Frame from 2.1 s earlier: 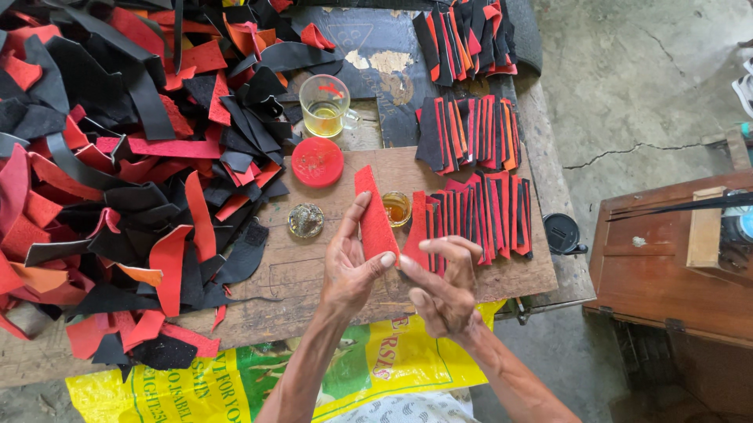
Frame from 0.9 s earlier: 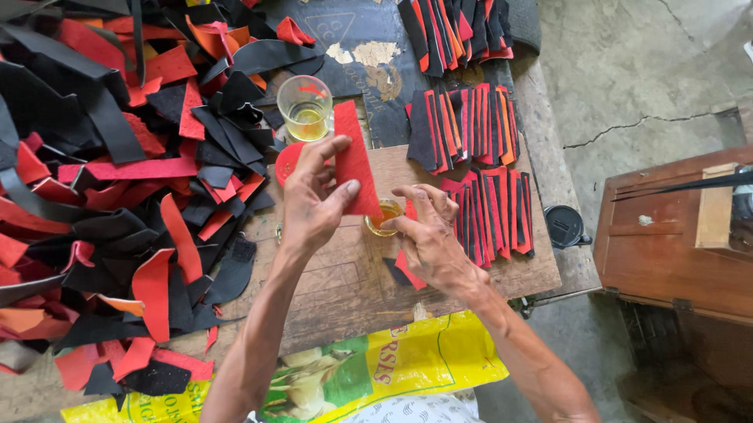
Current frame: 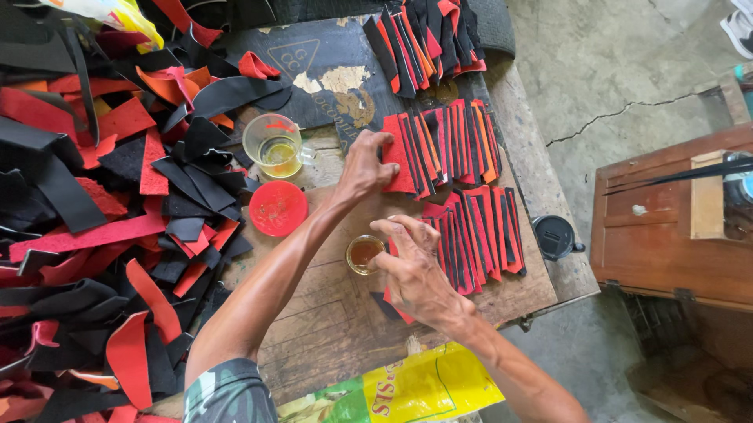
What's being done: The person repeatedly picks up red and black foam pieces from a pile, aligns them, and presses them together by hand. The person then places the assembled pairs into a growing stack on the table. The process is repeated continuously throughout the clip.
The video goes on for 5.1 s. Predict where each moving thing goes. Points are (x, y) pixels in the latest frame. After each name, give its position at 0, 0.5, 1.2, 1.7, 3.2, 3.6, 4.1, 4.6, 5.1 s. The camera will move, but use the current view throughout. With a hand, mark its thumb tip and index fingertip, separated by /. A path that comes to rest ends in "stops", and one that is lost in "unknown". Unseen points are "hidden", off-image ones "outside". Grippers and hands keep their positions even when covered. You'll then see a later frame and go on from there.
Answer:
black rectangular foam strip: (379, 51) (379, 51) (383, 41) (449, 195) (380, 328) (366, 311) (355, 304) (348, 301) (354, 308)
left hand: (396, 167)/(390, 140) (394, 85)/(385, 70) (391, 65)/(389, 76) (413, 250)/(416, 233) (387, 358)/(377, 288) (381, 343)/(361, 270) (372, 338)/(340, 258) (363, 327)/(330, 255) (372, 342)/(344, 262)
right hand: (389, 271)/(377, 265) (461, 228)/(445, 203) (450, 229)/(448, 200) (449, 208)/(498, 163) (408, 326)/(398, 295) (399, 348)/(389, 321) (389, 359)/(384, 331) (395, 385)/(381, 349) (397, 367)/(384, 328)

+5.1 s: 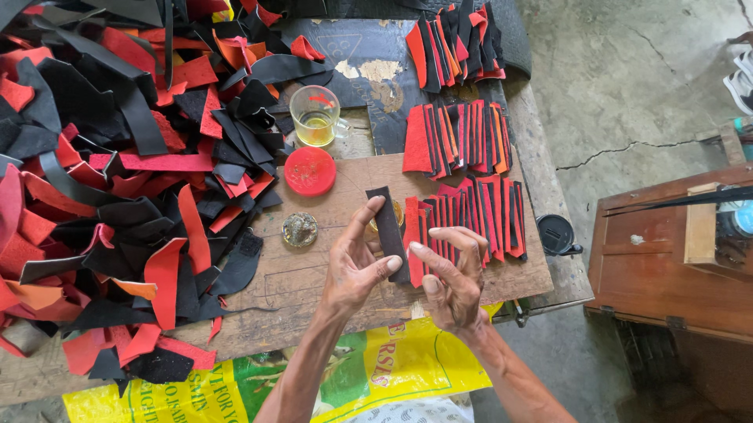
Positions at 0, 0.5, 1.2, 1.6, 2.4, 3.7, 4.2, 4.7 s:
black rectangular foam strip: (387, 233) (412, 263) (418, 142) (417, 135) stops
narrow red foam strip: (415, 54) (415, 54) (415, 54) (415, 54) (423, 52) (398, 248) (396, 246) (390, 235)
left hand: (401, 260)/(380, 199) (406, 296)/(415, 229) (417, 149)/(413, 121) (423, 120)/(417, 92) (435, 80)/(421, 85) (399, 259)/(391, 208) (400, 262)/(391, 206) (394, 251)/(379, 195)
right hand: (423, 278)/(413, 248) (442, 235)/(427, 201) (454, 229)/(451, 207) (419, 234)/(400, 212) (413, 231)/(397, 215) (414, 231)/(416, 198) (417, 244)/(410, 219) (411, 262)/(403, 235)

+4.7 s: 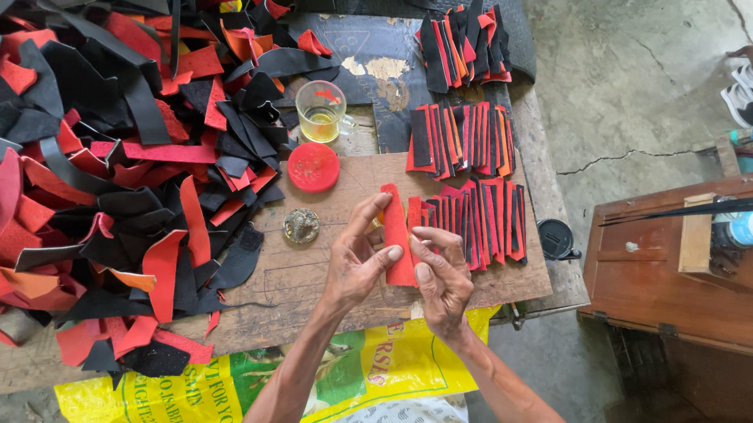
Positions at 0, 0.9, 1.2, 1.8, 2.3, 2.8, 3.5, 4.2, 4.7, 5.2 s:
narrow red foam strip: (397, 236) (386, 230) (382, 226) (382, 224) (403, 252) (414, 255) (411, 169) (422, 136) (428, 135) (428, 135)
left hand: (401, 252)/(387, 196) (398, 254)/(376, 191) (395, 246)/(367, 187) (389, 244)/(369, 187) (399, 278)/(403, 211) (411, 287)/(414, 219) (415, 202)/(397, 143) (416, 147)/(420, 113) (433, 129)/(427, 101) (445, 90)/(436, 94)
right hand: (419, 263)/(411, 237) (399, 274)/(406, 246) (401, 272)/(409, 254) (423, 294)/(408, 265) (432, 255)/(424, 211) (441, 248)/(431, 205) (445, 250)/(431, 219) (461, 198)/(507, 147) (476, 182)/(513, 139) (479, 185)/(509, 146)

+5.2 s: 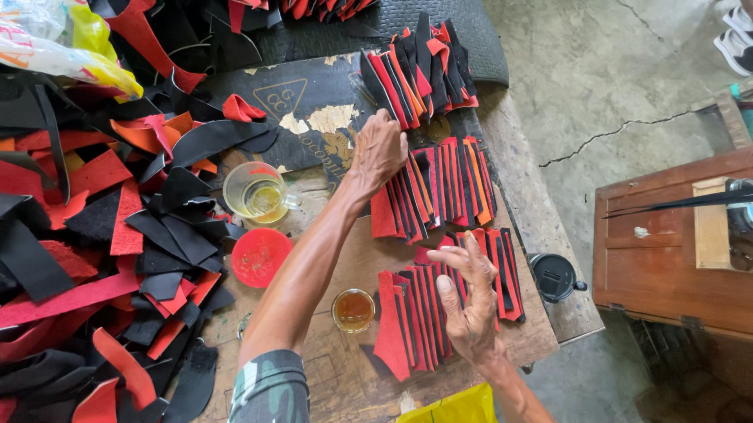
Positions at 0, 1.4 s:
black tapered foam piece: (375, 87) (292, 362)
left hand: (399, 135)/(390, 141) (302, 380)/(279, 330)
right hand: (443, 280)/(471, 235) (390, 336)/(352, 326)

